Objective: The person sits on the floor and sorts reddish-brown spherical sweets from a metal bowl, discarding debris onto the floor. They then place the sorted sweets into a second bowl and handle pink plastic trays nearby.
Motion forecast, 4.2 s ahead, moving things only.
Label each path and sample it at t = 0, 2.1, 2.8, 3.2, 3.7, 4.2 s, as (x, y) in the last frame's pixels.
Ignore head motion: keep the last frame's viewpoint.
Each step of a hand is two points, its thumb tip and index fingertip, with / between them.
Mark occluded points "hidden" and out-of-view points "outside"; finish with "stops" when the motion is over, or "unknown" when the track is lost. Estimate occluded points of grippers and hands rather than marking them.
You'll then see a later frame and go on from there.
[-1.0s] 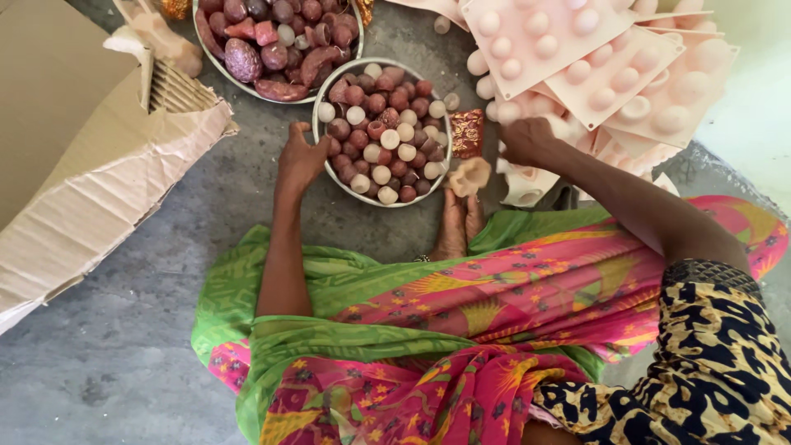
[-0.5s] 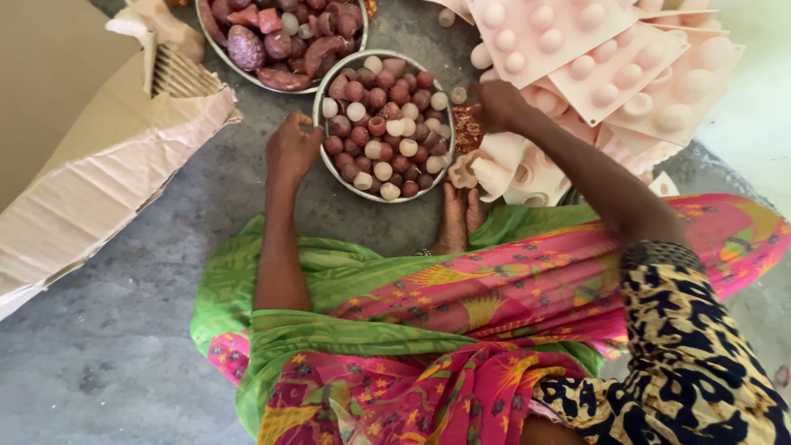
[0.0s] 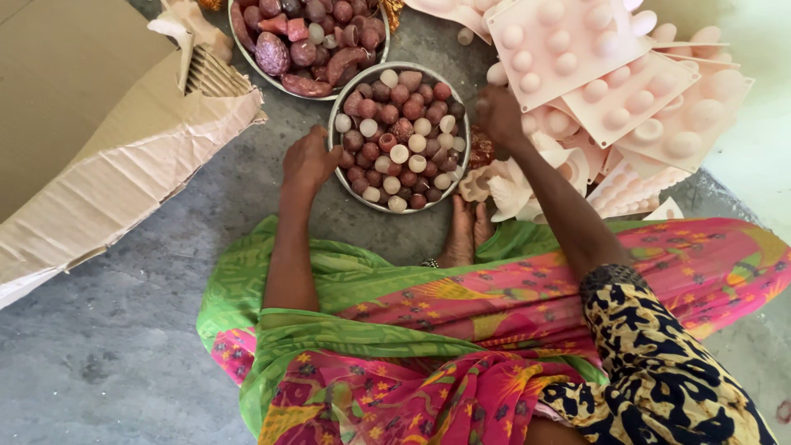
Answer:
small tan flower-shaped mold: (475, 184) (475, 184) (475, 184) (496, 177) hidden hidden
right hand: (477, 102)/(477, 96) (649, 95)/(669, 53) (513, 158)/(509, 149) (505, 178)/(495, 159) (496, 138)/(496, 129) (480, 143)/(479, 128)

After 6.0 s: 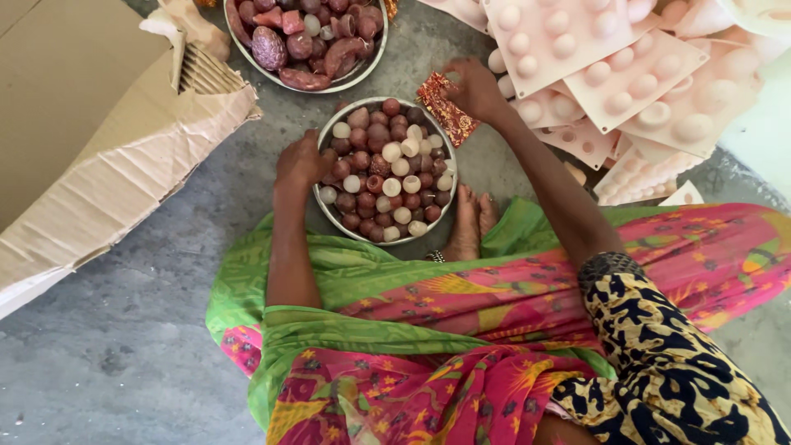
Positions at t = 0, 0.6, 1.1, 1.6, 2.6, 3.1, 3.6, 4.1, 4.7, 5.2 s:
metal bowl of small red and white sweets: (384, 171) (384, 171) (383, 171) (383, 171) (351, 167) (354, 170) (374, 168) (383, 161) (425, 165) (429, 158)
red and gold foil wrapper: (446, 108) (447, 117) (533, 182) stops
reddish-brown round sweet: hidden hidden hidden hidden (445, 178) (419, 137) (391, 105) hidden hidden hidden
left hand: (331, 154)/(315, 137) (332, 156)/(314, 140) (329, 154)/(314, 136) (332, 155)/(313, 139) (288, 135)/(275, 135) (302, 133)/(286, 125) (337, 125)/(323, 109) (327, 158)/(310, 149) (362, 158)/(353, 178) (353, 156)/(349, 179)
right hand: (441, 101)/(443, 79) (465, 141)/(457, 115) (525, 169)/(526, 157) (449, 146)/(447, 154) (450, 187)/(446, 169) (429, 146)/(426, 130) (436, 149)/(434, 145) (444, 134)/(442, 131) (478, 120)/(476, 128) (485, 110)/(481, 109)

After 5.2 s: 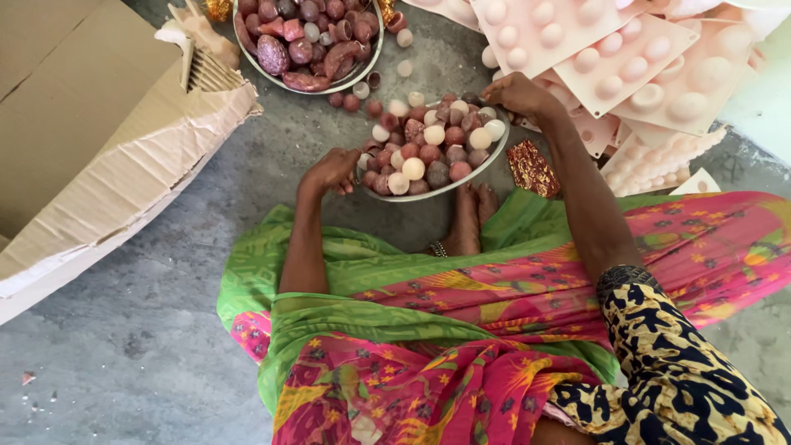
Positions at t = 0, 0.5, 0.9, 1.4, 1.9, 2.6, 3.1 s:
metal bowl of small red and white sweets: (433, 150) (427, 137) (426, 132) (423, 120) (420, 118) (410, 90) (401, 117)
left hand: (357, 148)/(354, 172) (356, 137)/(348, 165) (350, 135)/(350, 159) (347, 130)/(356, 151) (344, 121)/(358, 139) (319, 113)/(345, 124) (295, 119)/(329, 129)
right hand: (487, 100)/(483, 100) (489, 84)/(477, 83) (494, 74)/(485, 68) (496, 59)/(489, 56) (493, 51)/(488, 49) (465, 82)/(486, 54) (443, 133)/(442, 97)

